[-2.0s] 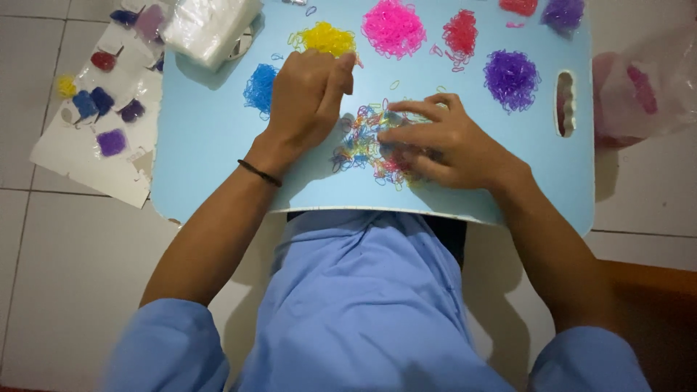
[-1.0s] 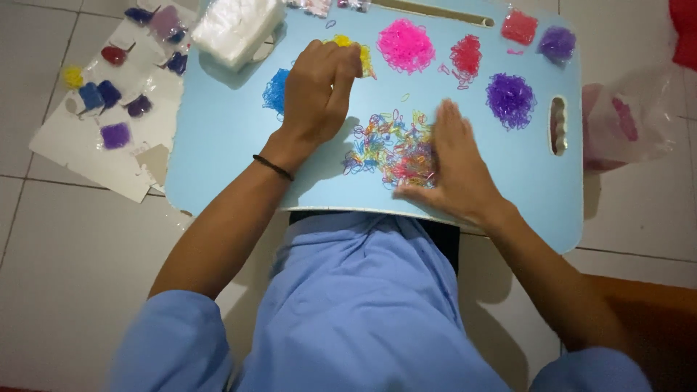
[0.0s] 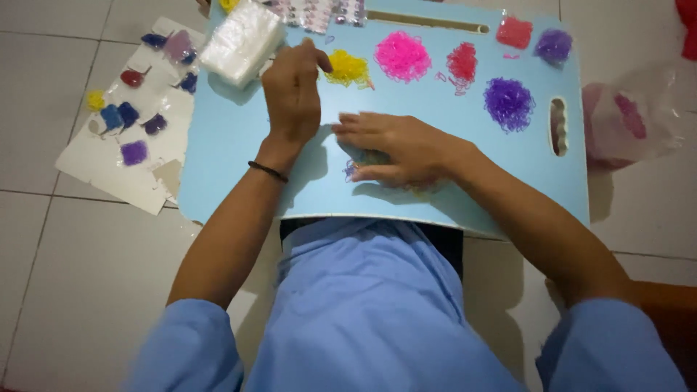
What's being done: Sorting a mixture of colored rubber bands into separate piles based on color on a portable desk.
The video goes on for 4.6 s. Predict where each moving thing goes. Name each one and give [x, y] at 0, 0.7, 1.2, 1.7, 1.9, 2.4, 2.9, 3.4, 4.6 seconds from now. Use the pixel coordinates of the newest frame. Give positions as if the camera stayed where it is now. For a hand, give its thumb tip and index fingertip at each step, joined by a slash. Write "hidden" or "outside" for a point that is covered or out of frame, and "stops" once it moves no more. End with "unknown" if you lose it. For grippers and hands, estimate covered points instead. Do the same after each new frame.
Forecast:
pile of mixed-color rubber bands: [392, 166] [392, 161] [392, 161] [392, 161] [392, 161] [392, 161] [392, 161] [392, 161] [371, 154]
pink rubber band: [370, 86] [364, 88] [366, 84] [371, 83] [370, 82] [396, 76] [398, 77] hidden hidden
left hand: [311, 58]/[328, 72] [340, 69]/[339, 82] [347, 100]/[362, 82] [349, 98]/[359, 84] [347, 96]/[357, 80] [349, 101]/[365, 72] [349, 93]/[360, 64] [349, 89]/[359, 60] [338, 61]/[346, 45]
right hand: [355, 179]/[336, 137] [372, 90]/[376, 88] [370, 93]/[377, 83] [382, 86]/[382, 79] [382, 88]/[375, 83] [399, 81]/[395, 66] [410, 79]/[396, 72] [432, 65]/[414, 55] [350, 193]/[378, 109]

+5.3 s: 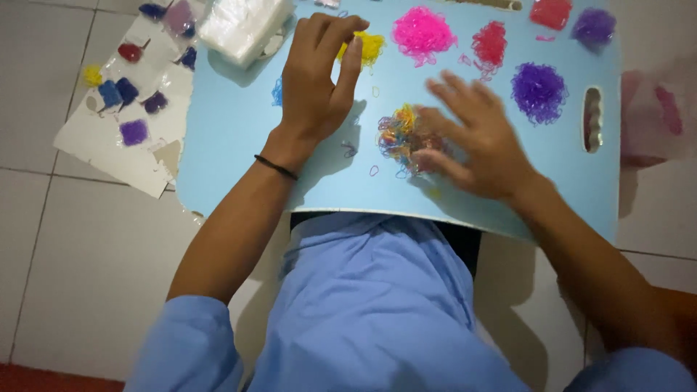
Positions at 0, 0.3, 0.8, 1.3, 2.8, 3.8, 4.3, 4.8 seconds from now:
pile of mixed-color rubber bands: [411, 139] [414, 146] [426, 151] [421, 153] stops
small bunch of yellow rubber bands: hidden hidden hidden hidden [425, 110] [424, 98] [425, 93] [429, 105]
left hand: [358, 46]/[365, 28] [386, 120]/[386, 83] [407, 153]/[396, 107] [387, 122]/[396, 96] [419, 118]/[417, 99] [418, 111]/[420, 88] [422, 105]/[420, 81] [426, 110]/[423, 90]
right hand: [421, 153]/[416, 107] [444, 201]/[467, 122] [411, 205]/[462, 124] [411, 202]/[457, 128] [438, 106]/[434, 102] [445, 108]/[444, 96] [438, 124]/[447, 100] [432, 114]/[442, 106]

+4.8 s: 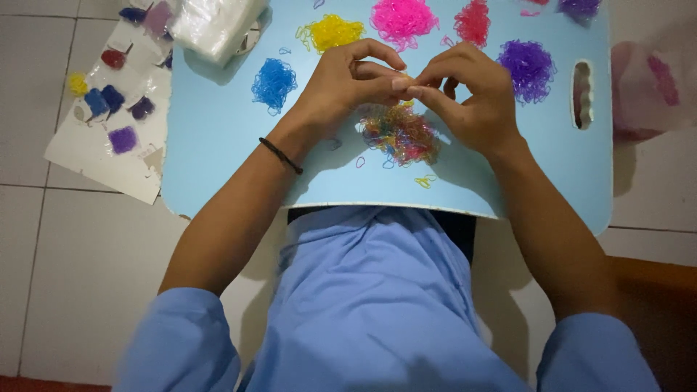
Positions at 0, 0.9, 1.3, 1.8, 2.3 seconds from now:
small bunch of yellow rubber bands: [406, 84] [348, 39] hidden hidden hidden
left hand: [403, 88]/[400, 69] [345, 41]/[343, 30] [385, 75]/[389, 57] [402, 80]/[405, 70] [399, 76]/[401, 67]
right hand: [410, 94]/[420, 85] [425, 82]/[434, 77] [415, 106]/[418, 97] [400, 93]/[422, 83] [408, 86]/[416, 82]

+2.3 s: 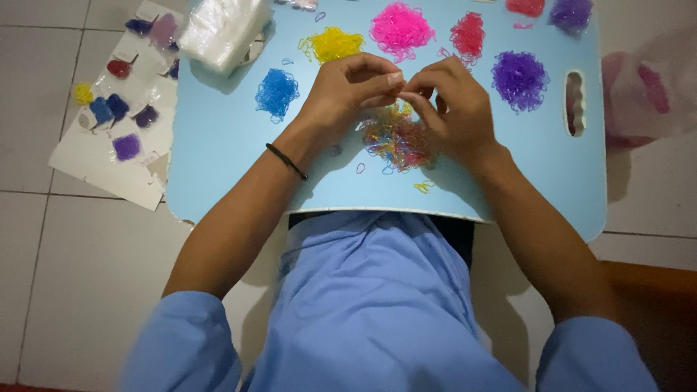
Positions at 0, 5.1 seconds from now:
left hand: [395, 83]/[397, 74] [352, 390]/[332, 344]
right hand: [404, 93]/[411, 89] [414, 82]/[411, 80]

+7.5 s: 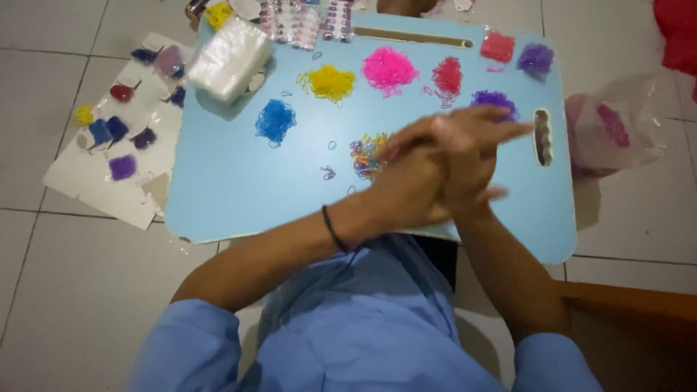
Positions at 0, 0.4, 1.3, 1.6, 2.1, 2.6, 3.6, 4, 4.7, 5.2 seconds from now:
pile of mixed-color rubber bands: [372, 158] [372, 158] [372, 158] [372, 158] [372, 158] [372, 158] [372, 158] [372, 158] [384, 160] [390, 161]
left hand: [489, 199]/[492, 163] [462, 112]/[473, 55] [370, 97]/[386, 90] [377, 48]/[399, 67] [408, 67]/[405, 61] [387, 72]/[382, 74] [392, 63]/[388, 75] [384, 52]/[390, 47] [362, 38]/[366, 36] [354, 94]/[354, 70]
right hand: [445, 142]/[411, 134] [416, 80]/[433, 35] [430, 103]/[424, 108] [435, 61]/[415, 79] [429, 66]/[421, 68] [444, 240]/[421, 219] [483, 319]/[474, 317] [394, 219]/[425, 151] [336, 168]/[328, 151] [408, 169]/[408, 114]

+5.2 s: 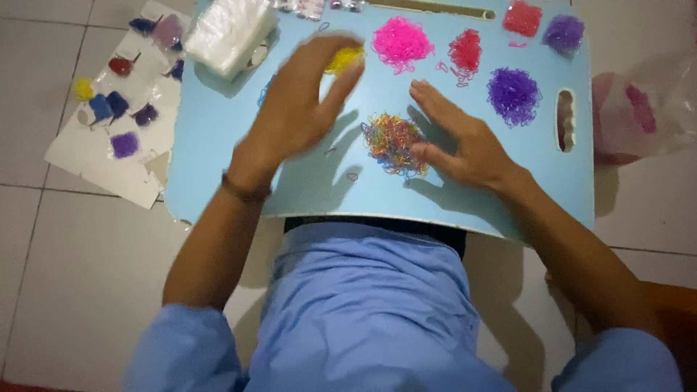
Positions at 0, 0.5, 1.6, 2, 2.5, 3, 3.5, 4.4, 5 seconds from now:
small tangle of yellow and blue rubber bands: hidden hidden hidden [387, 122] [387, 112] [382, 106] [382, 103] [384, 103] [389, 104]
left hand: [355, 72]/[356, 45] [399, 149]/[380, 93] [383, 116]/[378, 100] [393, 116]/[392, 105] [380, 112]/[379, 106] [379, 98]/[382, 94] [361, 91]/[370, 81] [362, 100]/[375, 90] [357, 98]/[375, 112]
right hand: [415, 152]/[415, 92] [395, 176]/[394, 100] [407, 87]/[396, 107] [438, 89]/[416, 90] [400, 111]/[400, 99] [399, 108]/[401, 104] [404, 104]/[398, 93] [404, 99]/[399, 88] [403, 102]/[398, 95]

